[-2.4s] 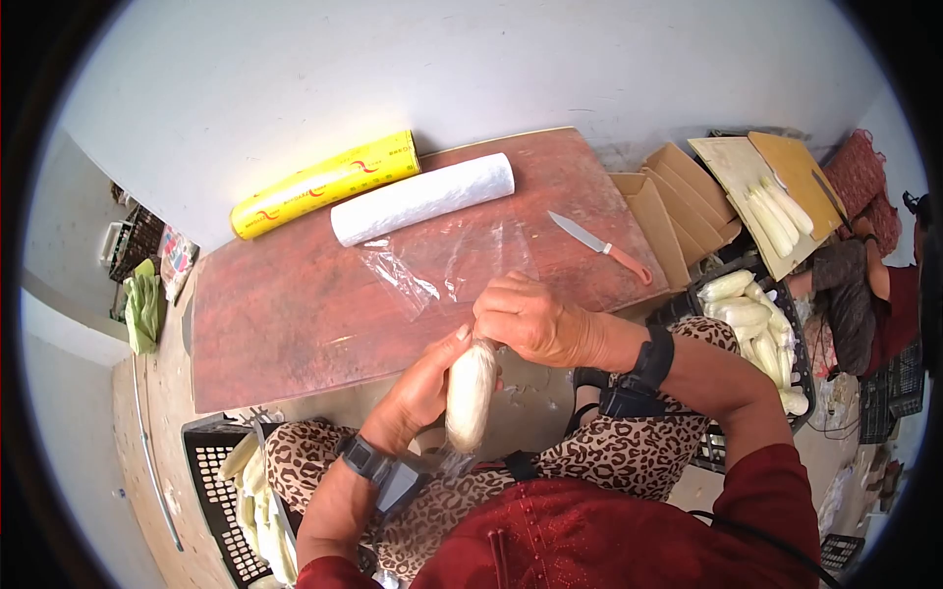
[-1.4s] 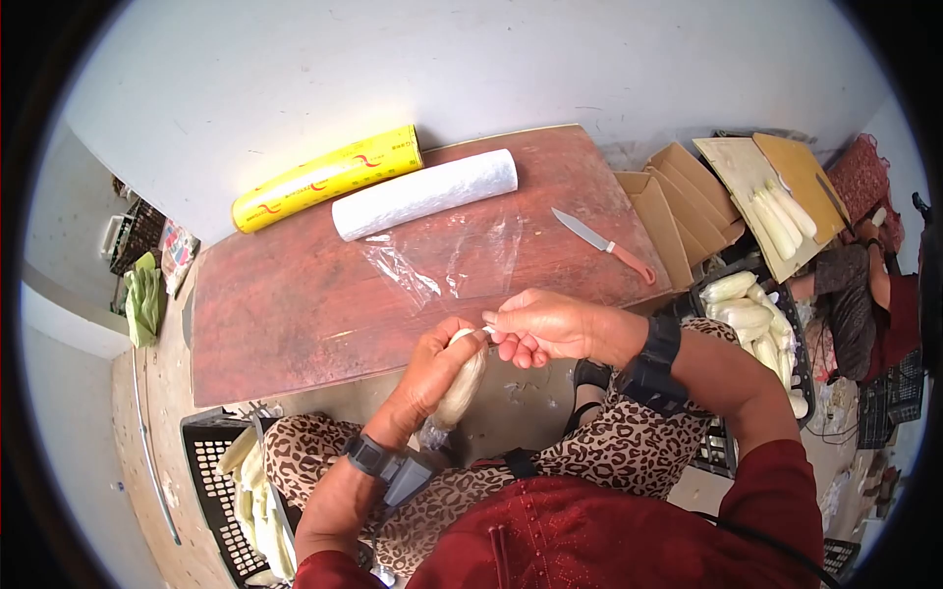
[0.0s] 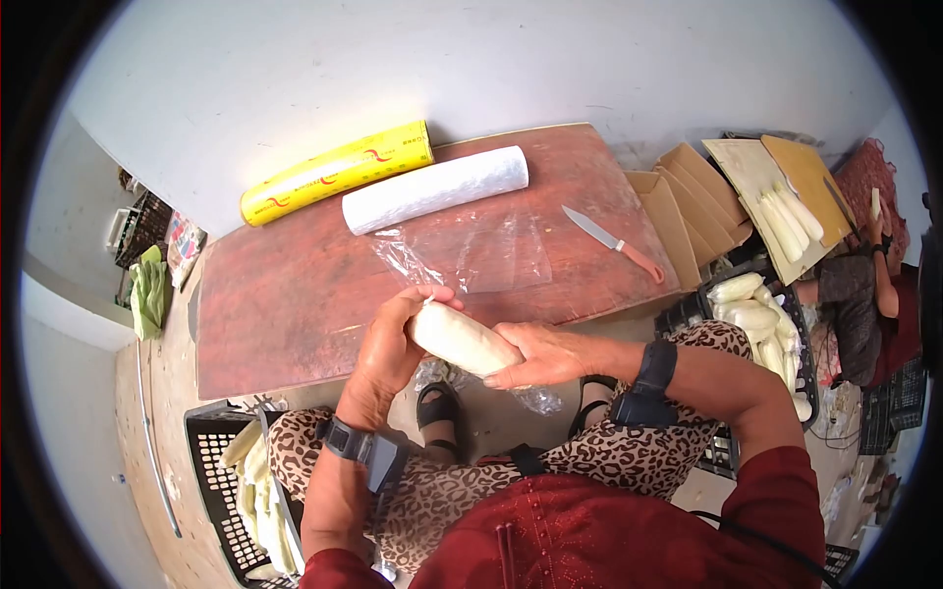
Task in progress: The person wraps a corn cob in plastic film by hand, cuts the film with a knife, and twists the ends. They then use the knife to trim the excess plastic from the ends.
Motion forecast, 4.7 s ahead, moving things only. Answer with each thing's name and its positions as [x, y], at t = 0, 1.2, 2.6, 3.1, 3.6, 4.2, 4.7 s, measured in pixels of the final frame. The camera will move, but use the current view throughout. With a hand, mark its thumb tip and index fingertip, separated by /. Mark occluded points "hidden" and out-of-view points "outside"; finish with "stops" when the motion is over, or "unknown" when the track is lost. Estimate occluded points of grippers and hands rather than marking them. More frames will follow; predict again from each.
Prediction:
corn cob in plastic film: [466, 340] [494, 337] [479, 332] [469, 331] [476, 332] [482, 340] [475, 336]
left hand: [417, 290]/[450, 292] [498, 382]/[492, 347] [484, 360]/[480, 340] [475, 357]/[471, 339] [481, 363]/[477, 345] [484, 371]/[479, 351] [475, 360]/[477, 345]
right hand: [492, 387]/[501, 357] [540, 254]/[530, 259] [542, 252]/[541, 248] [560, 240]/[551, 223] [549, 259]/[547, 253] [546, 273]/[546, 272] [564, 241]/[566, 245]

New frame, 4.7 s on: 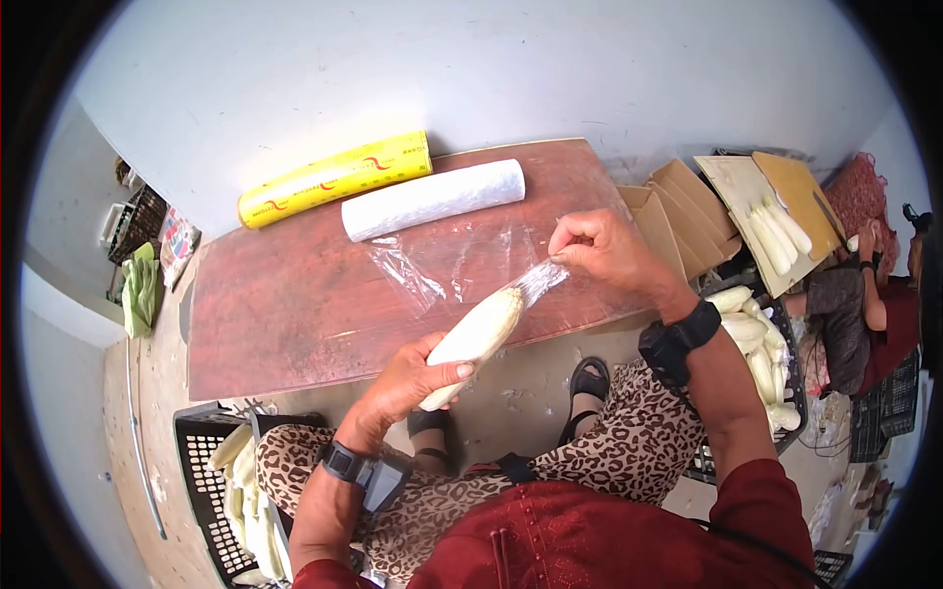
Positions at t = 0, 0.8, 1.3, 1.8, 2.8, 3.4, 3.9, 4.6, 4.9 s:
corn cob in plastic film: [471, 343] [460, 346] [475, 334] [483, 342] [496, 352] [493, 339] [480, 333] [508, 383] [500, 384]
left hand: [472, 366]/[472, 353] [447, 355]/[459, 354] [469, 364]/[468, 338] [464, 345]/[479, 344] [483, 349]/[502, 340] [487, 375]/[470, 329] [479, 368]/[456, 325] [480, 351]/[514, 351] [474, 343]/[520, 348]
right hand: [560, 253]/[561, 256] [533, 293]/[518, 275] [538, 282]/[539, 278] [539, 268]/[541, 267] [528, 269]/[534, 274] [534, 290]/[541, 292] [523, 295]/[519, 296] [521, 300]/[523, 303] [517, 300]/[520, 299]

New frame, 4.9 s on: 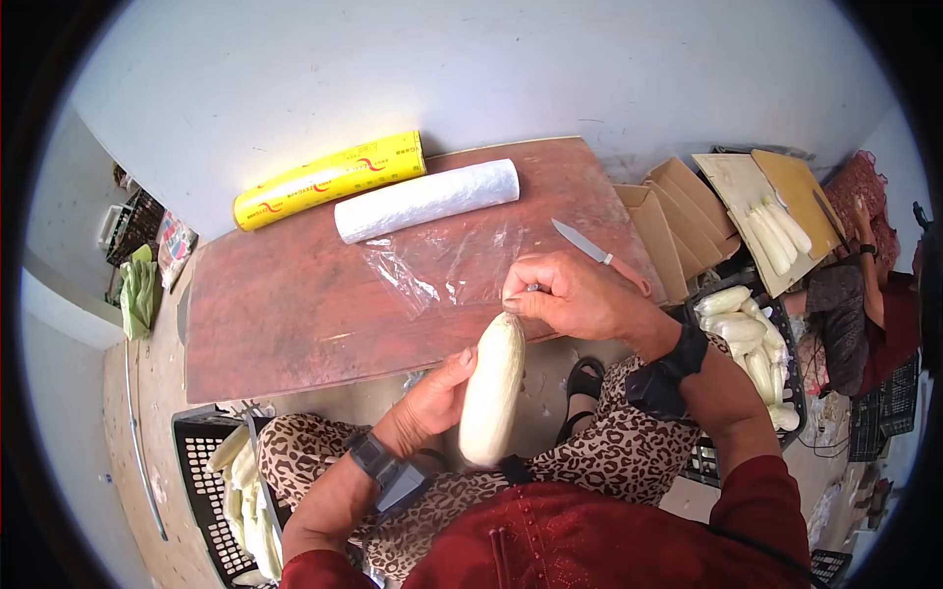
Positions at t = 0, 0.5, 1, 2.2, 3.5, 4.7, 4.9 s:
corn cob in plastic film: [492, 389] [484, 342] [498, 367] [490, 379] [500, 383] [474, 396] [467, 401]
left hand: [466, 347]/[513, 351] [505, 372]/[483, 331] [504, 378]/[506, 336] [481, 331]/[505, 326] [505, 354]/[511, 338] [494, 335]/[502, 345] [479, 334]/[488, 343]
right hand: [508, 305]/[512, 303] [514, 297]/[524, 293] [506, 307]/[513, 309] [503, 308]/[510, 313] [507, 314]/[515, 313] [510, 306]/[515, 312] [519, 287]/[515, 278]

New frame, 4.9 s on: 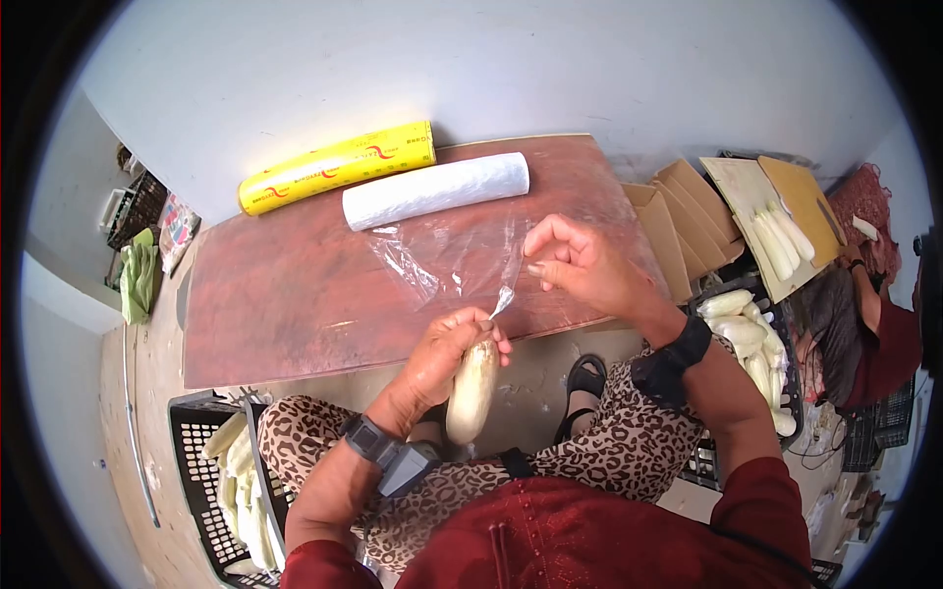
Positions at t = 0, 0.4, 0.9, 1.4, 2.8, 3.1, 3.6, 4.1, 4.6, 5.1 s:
corn cob in plastic film: [473, 392] [474, 398] [490, 390] [484, 379] [494, 403] stops
knife with orange handle: [611, 252] [611, 252] [611, 252] [611, 252] [611, 252] [611, 252] [610, 252] [598, 252] [524, 333] [522, 333]
left hand: [487, 324]/[496, 333] [491, 338]/[503, 341] [506, 369]/[527, 332] [522, 363]/[509, 334] [508, 344]/[509, 351] stops
right hand: [530, 277]/[526, 268] [507, 336]/[503, 324] [515, 302]/[525, 300] [519, 293]/[532, 294] [512, 323]/[523, 318] [521, 307]/[533, 302] [620, 266]/[633, 261] [607, 280]/[615, 272] [541, 349]/[552, 335] [548, 351]/[548, 339]

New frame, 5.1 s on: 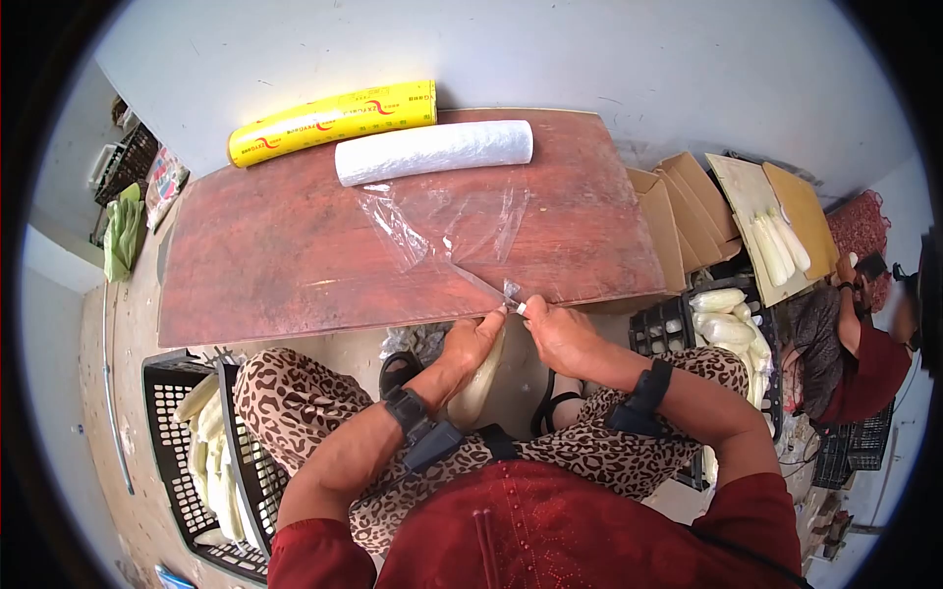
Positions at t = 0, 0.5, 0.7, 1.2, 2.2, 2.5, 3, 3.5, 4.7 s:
corn cob in plastic film: [479, 380] [478, 379] [478, 378] [477, 378] [475, 377] [477, 379] [471, 382] [458, 390] [469, 391]
knife with orange handle: [514, 305] [530, 316] [553, 326] [547, 324] [549, 325] [522, 310] [560, 328] [553, 335] [572, 257]
left hand: [496, 309]/[498, 318] [495, 309]/[494, 323] [495, 308]/[497, 323] [500, 308]/[501, 320] [496, 307]/[492, 325] [499, 309]/[501, 328] [497, 313]/[490, 329] [482, 319]/[491, 352] [469, 305]/[506, 362]
right hand: [538, 328]/[539, 314] [561, 346]/[559, 333] [581, 356]/[578, 341] [575, 353]/[575, 341] [577, 352]/[575, 340] [554, 339]/[551, 327] [585, 351]/[586, 341] [575, 341]/[571, 331] [503, 326]/[496, 322]

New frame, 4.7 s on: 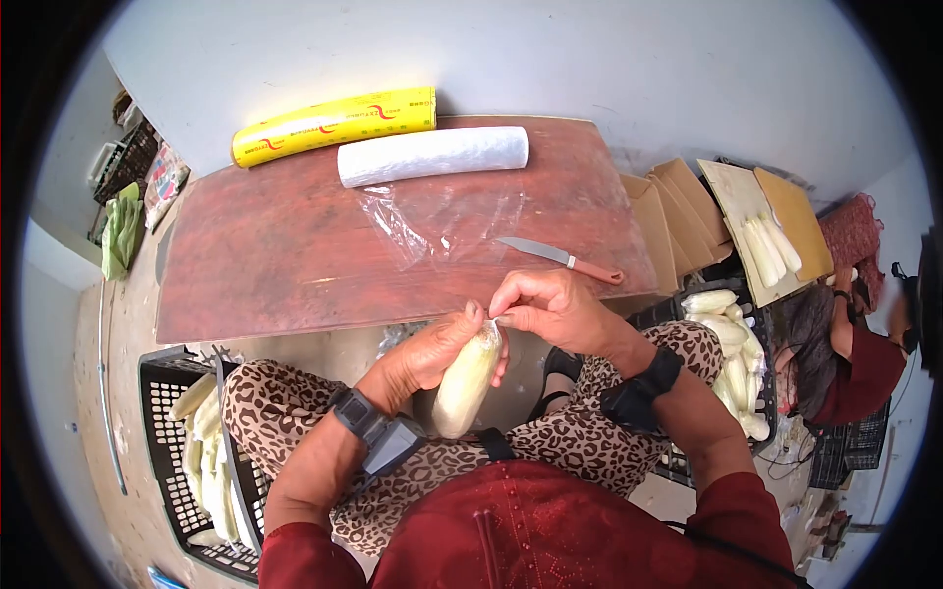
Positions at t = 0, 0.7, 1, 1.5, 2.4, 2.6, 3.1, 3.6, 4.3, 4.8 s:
corn cob in plastic film: [467, 381] [479, 359] [486, 355] [485, 349] [464, 304] [468, 315] [484, 331] [492, 333] [474, 290] [478, 293]
left hand: [468, 297]/[503, 355] [502, 356]/[508, 311] [512, 351]/[505, 278] [502, 333]/[500, 270] [430, 259]/[417, 259] [435, 265]/[424, 272] [465, 350]/[450, 310] [468, 358]/[457, 314] [450, 323]/[432, 286] [453, 327]/[434, 287]
right hand: [500, 317]/[493, 314] [504, 300]/[515, 299] [508, 291]/[516, 291] [505, 284]/[503, 285] [488, 302]/[478, 315] [485, 315]/[481, 323] [498, 327]/[498, 330] [507, 314]/[506, 315] [567, 250]/[552, 309] [547, 275]/[546, 278]

